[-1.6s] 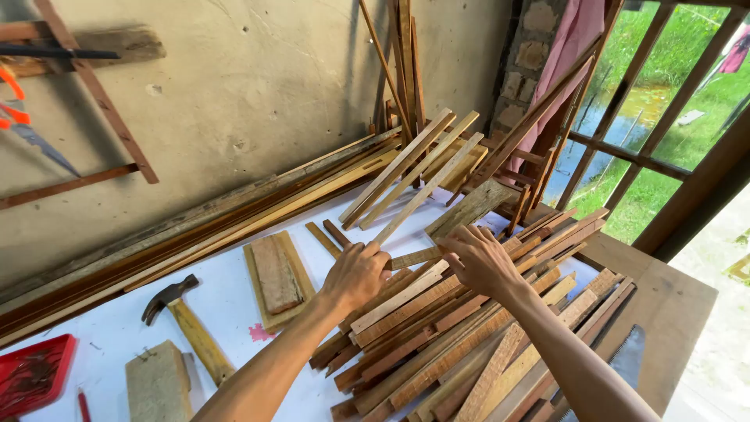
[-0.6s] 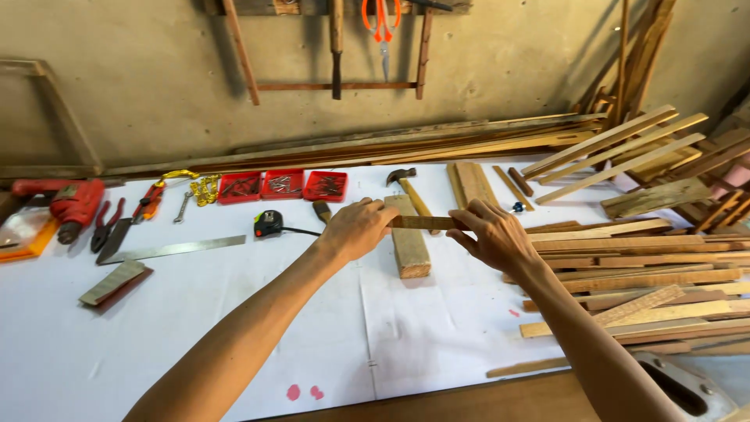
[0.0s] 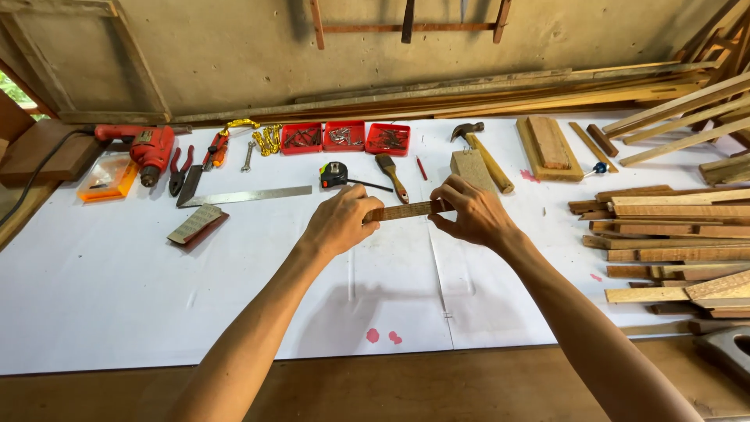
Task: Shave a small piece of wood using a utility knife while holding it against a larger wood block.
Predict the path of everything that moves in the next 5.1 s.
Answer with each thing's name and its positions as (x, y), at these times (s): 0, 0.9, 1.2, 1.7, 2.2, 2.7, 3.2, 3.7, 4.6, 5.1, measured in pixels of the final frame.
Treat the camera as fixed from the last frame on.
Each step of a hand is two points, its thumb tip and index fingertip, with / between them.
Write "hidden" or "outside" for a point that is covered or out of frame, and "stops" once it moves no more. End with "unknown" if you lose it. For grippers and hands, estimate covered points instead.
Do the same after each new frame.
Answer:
thin wooden strip: (405, 211) (381, 237) (376, 236) (385, 237) (365, 231) stops
left hand: (377, 225)/(377, 215) (344, 242)/(355, 228) (330, 244)/(338, 225) (350, 254)/(347, 251) (296, 262)/(292, 250) (224, 263)/(217, 248) (209, 220)/(202, 215) (189, 153)/(184, 150) (197, 131)/(192, 133) (189, 132)/(185, 136)
right hand: (432, 215)/(437, 205) (412, 240)/(408, 222) (420, 237)/(413, 220) (429, 250)/(430, 240) (347, 256)/(341, 240) (268, 235)/(258, 219) (234, 186)/(225, 173) (217, 153)/(210, 137) (194, 149)/(187, 121) (201, 161)/(187, 127)

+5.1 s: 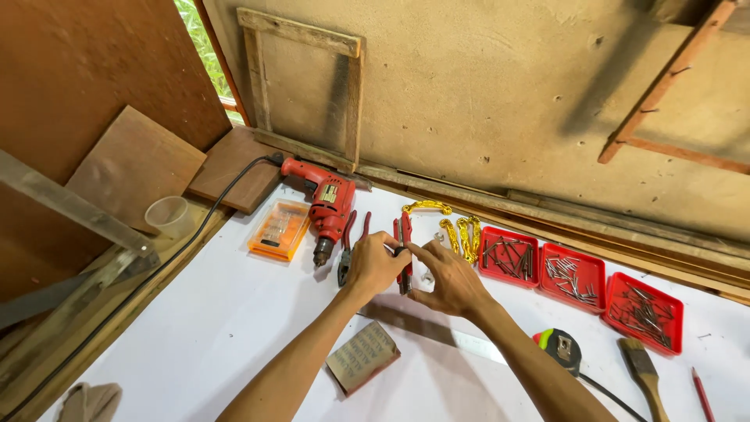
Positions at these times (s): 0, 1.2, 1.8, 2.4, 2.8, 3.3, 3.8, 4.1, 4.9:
red utility knife: (403, 251) outside outside outside outside outside outside outside outside
left hand: (409, 253)/(397, 249) outside outside outside outside outside outside outside outside
right hand: (412, 296)/(406, 243) outside outside outside outside outside outside outside outside

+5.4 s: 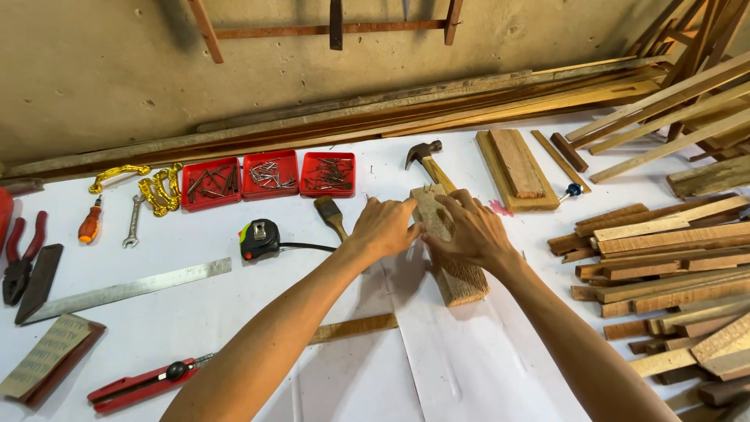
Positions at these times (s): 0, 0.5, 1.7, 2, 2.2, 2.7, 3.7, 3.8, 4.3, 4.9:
thin wooden strip: (340, 331) (340, 331) (340, 331) (340, 331) (340, 331) (325, 334) (393, 290) (373, 285) (222, 301) (246, 366)
large rough wood block: (448, 244) (449, 240) (261, 347) (264, 347) (262, 349) stops
left hand: (422, 228)/(408, 216) (436, 224)/(420, 199) (237, 326)/(235, 296) (239, 327)/(234, 297) (255, 335)/(243, 302) (306, 342)/(298, 330) (377, 309)/(366, 293) (355, 293)/(355, 287) (216, 311)/(221, 304) (253, 390)/(231, 348)
right hand: (426, 242)/(441, 198) (434, 239)/(449, 203) (238, 350)/(257, 301) (242, 349)/(261, 302) (259, 341)/(267, 307) (336, 330)/(335, 315) (415, 296)/(413, 284) (395, 289)/(388, 275) (247, 319)/(229, 269) (263, 373)/(247, 336)

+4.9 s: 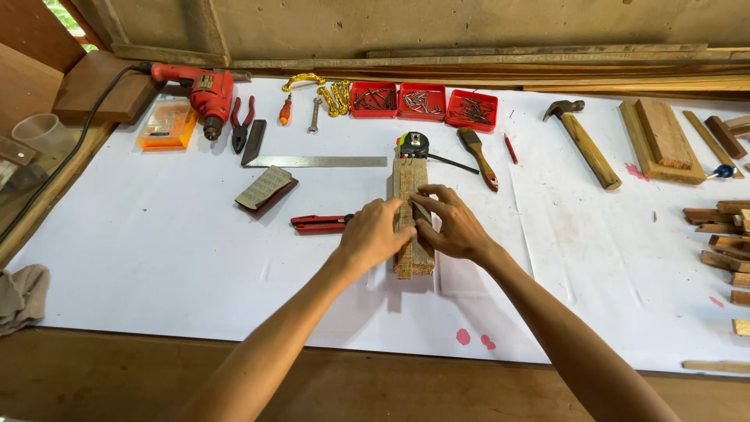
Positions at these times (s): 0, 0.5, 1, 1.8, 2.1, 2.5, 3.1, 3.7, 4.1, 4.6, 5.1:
red utility knife: (330, 223) (330, 223) (330, 223) (331, 210) (350, 212) (373, 229) (376, 195) (372, 214) (373, 186) (371, 196) (380, 201)
left hand: (414, 233)/(397, 202) (418, 270)/(407, 210) (394, 243)/(386, 201) (336, 218)/(338, 200) (363, 221)/(364, 199) (396, 236)/(387, 226) (402, 203)/(383, 198) (400, 223)/(377, 220) (397, 191)/(377, 190) (397, 175)/(398, 168) (406, 187)/(407, 181)
right hand: (420, 225)/(412, 196) (414, 237)/(410, 195) (403, 225)/(397, 180) (363, 218)/(348, 207) (399, 224)/(381, 200) (415, 245)/(417, 184) (412, 240)/(424, 169) stops

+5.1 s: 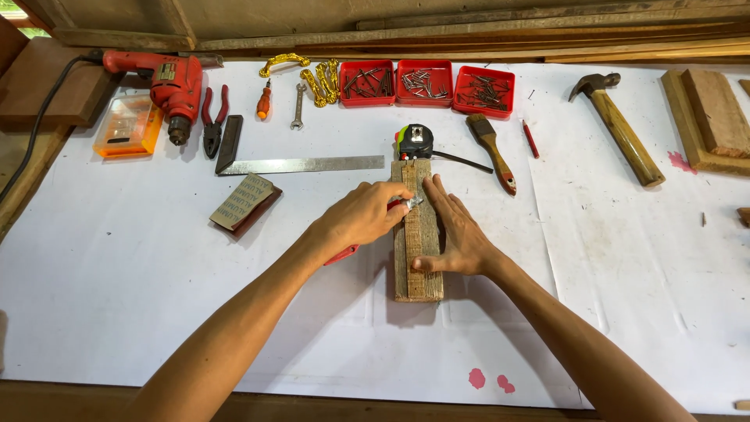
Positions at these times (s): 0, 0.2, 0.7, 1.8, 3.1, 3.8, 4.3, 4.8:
red utility knife: (375, 225) (378, 249) (376, 255) (361, 233) (359, 177) (357, 222) (355, 182) (357, 172)
left hand: (406, 208)/(407, 197) (409, 232)/(411, 221) (405, 242)/(409, 227) (394, 239)/(387, 218) (394, 180)/(387, 164) (396, 227)/(386, 211) (389, 185)/(381, 175) (394, 175)/(383, 163)
right hand: (414, 266)/(431, 178) (416, 261)/(421, 177) (415, 260)/(418, 179) (425, 295)/(422, 232) (404, 258)/(415, 178) (407, 270)/(413, 220) (401, 237)/(410, 178) (403, 244)/(410, 170)

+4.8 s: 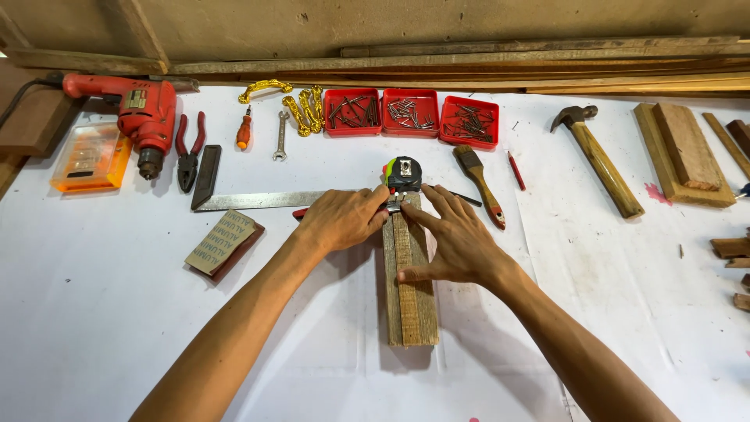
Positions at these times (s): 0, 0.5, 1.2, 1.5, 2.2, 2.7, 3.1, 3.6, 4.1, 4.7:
red utility knife: (349, 210) (350, 272) (351, 236) (345, 215) (350, 223) (350, 239) (350, 228) (350, 207) (351, 217) (351, 206)
left hand: (387, 213)/(375, 201) (392, 280)/(383, 257) (390, 240)/(382, 225) (385, 221)/(380, 204) (388, 229)/(380, 212) (390, 243)/(382, 226) (392, 236)/(388, 215) (391, 211)/(381, 199) (389, 220)/(387, 194) (388, 211)/(378, 198)
right hand: (399, 286)/(403, 208) (411, 334)/(409, 268) (402, 292)/(408, 231) (403, 302)/(403, 210) (400, 291)/(405, 220) (403, 290)/(408, 236) (402, 289)/(406, 219) (408, 298)/(407, 195) (404, 286)/(407, 208) (405, 292)/(408, 196)

